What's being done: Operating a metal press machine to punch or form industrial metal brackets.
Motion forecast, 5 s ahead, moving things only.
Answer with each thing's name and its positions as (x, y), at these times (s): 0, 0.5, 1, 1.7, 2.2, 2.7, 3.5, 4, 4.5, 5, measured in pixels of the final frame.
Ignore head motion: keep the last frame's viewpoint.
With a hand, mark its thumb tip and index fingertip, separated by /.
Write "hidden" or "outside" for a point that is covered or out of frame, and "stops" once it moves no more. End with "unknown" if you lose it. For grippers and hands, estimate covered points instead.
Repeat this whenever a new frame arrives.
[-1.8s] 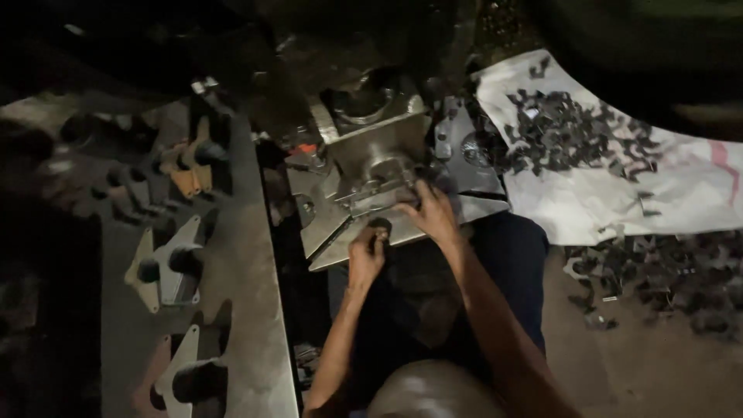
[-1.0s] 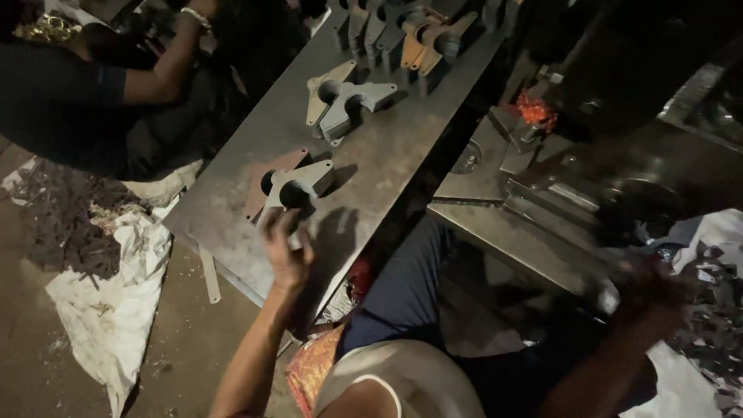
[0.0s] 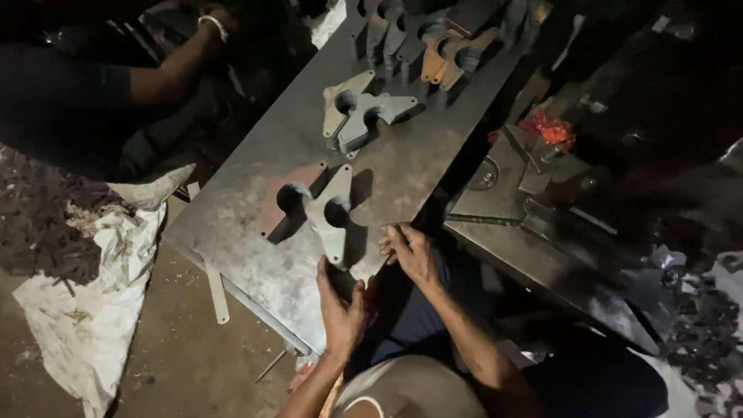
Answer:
stack of grey metal bracket plates: (329, 216) (340, 208) (340, 216) (361, 247) (366, 246) (374, 247) (493, 205) (512, 206) (515, 175) (512, 177)
left hand: (355, 279)/(318, 258) (325, 209)/(317, 196) (332, 218)/(332, 215) (351, 246)/(345, 233) (361, 252)/(352, 239) (375, 254)/(364, 239) (493, 211)/(489, 195) (502, 206)/(502, 188) (503, 172)/(506, 165) (500, 171)/(498, 160)
right hand: (390, 231)/(382, 233) (358, 234)/(352, 232) (355, 250)/(353, 243) (383, 276)/(393, 251) (381, 281)/(382, 265) (390, 285)/(382, 276) (483, 245)/(474, 236) (504, 242)/(496, 229) (518, 229)/(499, 221) (512, 226)/(518, 218)

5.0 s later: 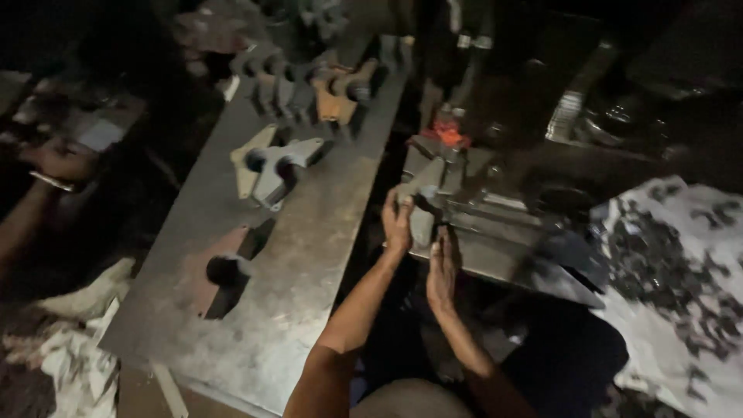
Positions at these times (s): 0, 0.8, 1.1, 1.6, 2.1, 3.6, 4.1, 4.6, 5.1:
flat metal bracket plate: hidden hidden hidden hidden (463, 227) (503, 213) (489, 229) (486, 219) (482, 216)
left hand: (408, 199)/(404, 187) (411, 201)/(409, 180) (406, 198)/(404, 181) (406, 175)/(390, 178) (457, 216)/(447, 219) (480, 224)/(484, 212) (470, 254)/(476, 252) (468, 253)/(466, 252) (465, 252)/(466, 253)
right hand: (437, 245)/(443, 232) (411, 237)/(434, 225) (427, 246)/(439, 221) (453, 270)/(446, 261) (492, 263)/(462, 264) (540, 234)/(525, 221) (506, 246)/(498, 237) (503, 250)/(499, 233) (496, 246)/(493, 232)

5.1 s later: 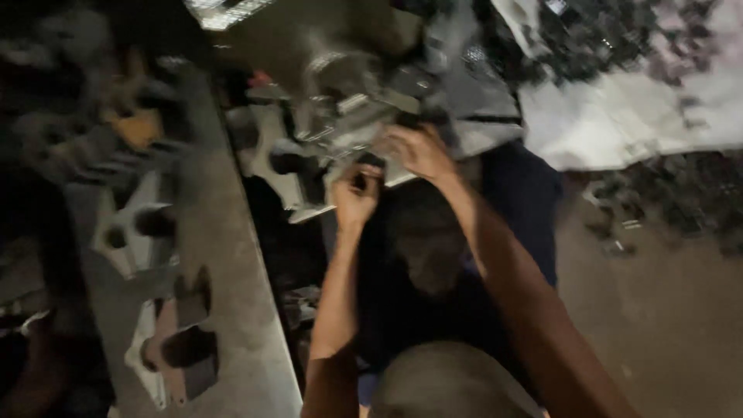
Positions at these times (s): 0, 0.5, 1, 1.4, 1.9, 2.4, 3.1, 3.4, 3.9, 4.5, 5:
flat metal bracket plate: (362, 125) (360, 114) (365, 117) (363, 117) (361, 120) (358, 113) (358, 117) (359, 109) (364, 120) stops
left hand: (371, 170)/(374, 169) (364, 164)/(367, 161) (375, 165)/(369, 166) (373, 166)/(368, 168) (373, 168)/(369, 169) (370, 163)/(364, 165) (371, 164)/(367, 165) (372, 164)/(367, 165) (371, 170)/(366, 174) (370, 177)/(368, 179) (271, 181)/(264, 185)
right hand: (393, 145)/(381, 135) (389, 125)/(377, 125) (395, 134)/(382, 137) (391, 137)/(378, 139) (392, 136)/(379, 136) (394, 136)/(376, 137) (392, 133)/(378, 137) (396, 133)/(381, 136) (394, 141)/(379, 141) (396, 142)/(383, 134) (390, 150)/(373, 143)

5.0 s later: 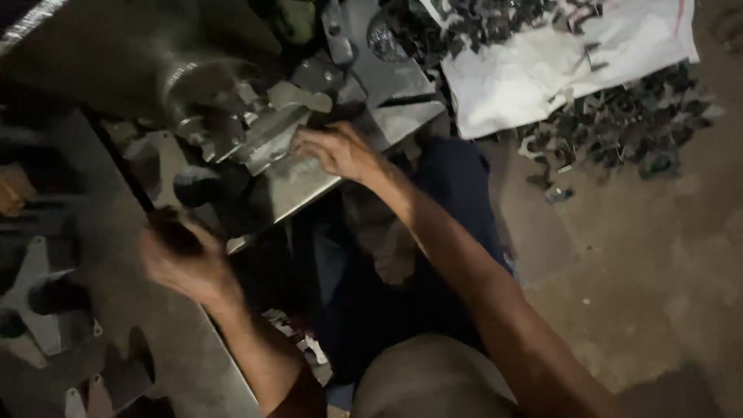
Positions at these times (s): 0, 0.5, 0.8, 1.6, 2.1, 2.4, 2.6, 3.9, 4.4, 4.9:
flat metal bracket plate: (276, 122) (280, 130) (291, 132) hidden hidden hidden hidden hidden hidden hidden
flat metal bracket plate: hidden hidden hidden (291, 133) (287, 131) (283, 134) (289, 136) (328, 139) (299, 128) (286, 117)
left hand: (190, 208)/(183, 216) (182, 189)/(163, 214) (163, 211)/(169, 214) (272, 120)/(277, 142) (286, 155)/(294, 166) (296, 172)/(290, 171) (290, 162)/(267, 142) (345, 155)/(330, 132) (316, 159)/(319, 152) (305, 172)/(306, 165)
right hand: (317, 146)/(296, 142) (311, 145)/(297, 136) (319, 128)/(317, 94) (319, 135)/(315, 150) (312, 138)/(312, 147) (313, 130)/(318, 137) (343, 105)/(326, 139) (352, 162)/(346, 164) (338, 143)/(324, 127) (327, 138)/(314, 127)

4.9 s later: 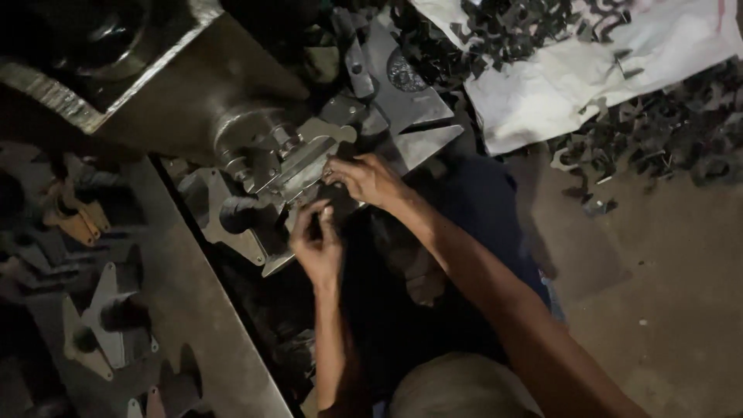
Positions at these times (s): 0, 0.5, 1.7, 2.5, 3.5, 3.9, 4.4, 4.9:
flat metal bracket plate: (304, 157) (303, 174) hidden hidden hidden hidden hidden hidden
flat metal bracket plate: hidden hidden (302, 174) (309, 171) (314, 156) (312, 166) (317, 171) hidden
left hand: (320, 208)/(321, 201) (221, 229)/(214, 246) (292, 178)/(302, 189) (300, 191)/(280, 160) (232, 231)/(207, 229) (230, 218)/(225, 241) (217, 244)/(207, 255) (288, 184)/(298, 196)
right hand: (342, 174)/(330, 164) (328, 168)/(329, 136) (322, 173)/(328, 194) (333, 160)/(323, 170) (348, 176)/(332, 165) (343, 171)/(322, 159) (354, 162)/(338, 147) (335, 195)/(332, 203)

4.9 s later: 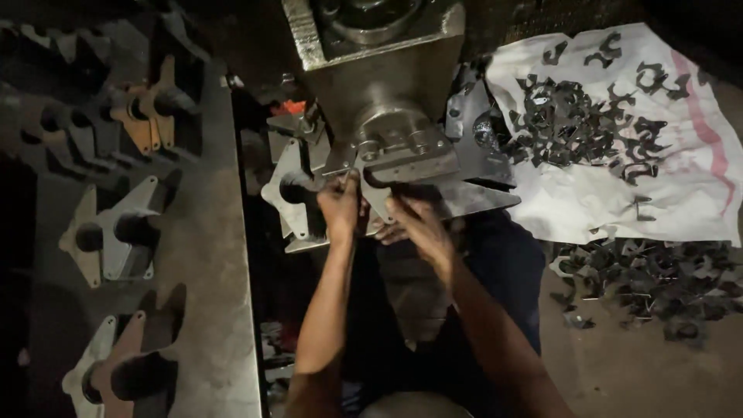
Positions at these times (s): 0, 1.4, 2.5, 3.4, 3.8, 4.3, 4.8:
flat metal bracket plate: hidden hidden hidden (365, 180) (371, 180) (368, 176) (375, 168)
left hand: (353, 175)/(356, 189) (358, 173)/(360, 179) (261, 208)/(252, 218) (360, 169)/(359, 183) (353, 201)/(344, 200) (354, 170)/(355, 167) (353, 220)/(356, 213)
right hand: (394, 199)/(384, 207) (416, 180)/(397, 173) (404, 180)/(417, 150) (389, 195)/(381, 207) (389, 182)/(377, 190) (417, 178)/(405, 165) (400, 193)/(388, 179)

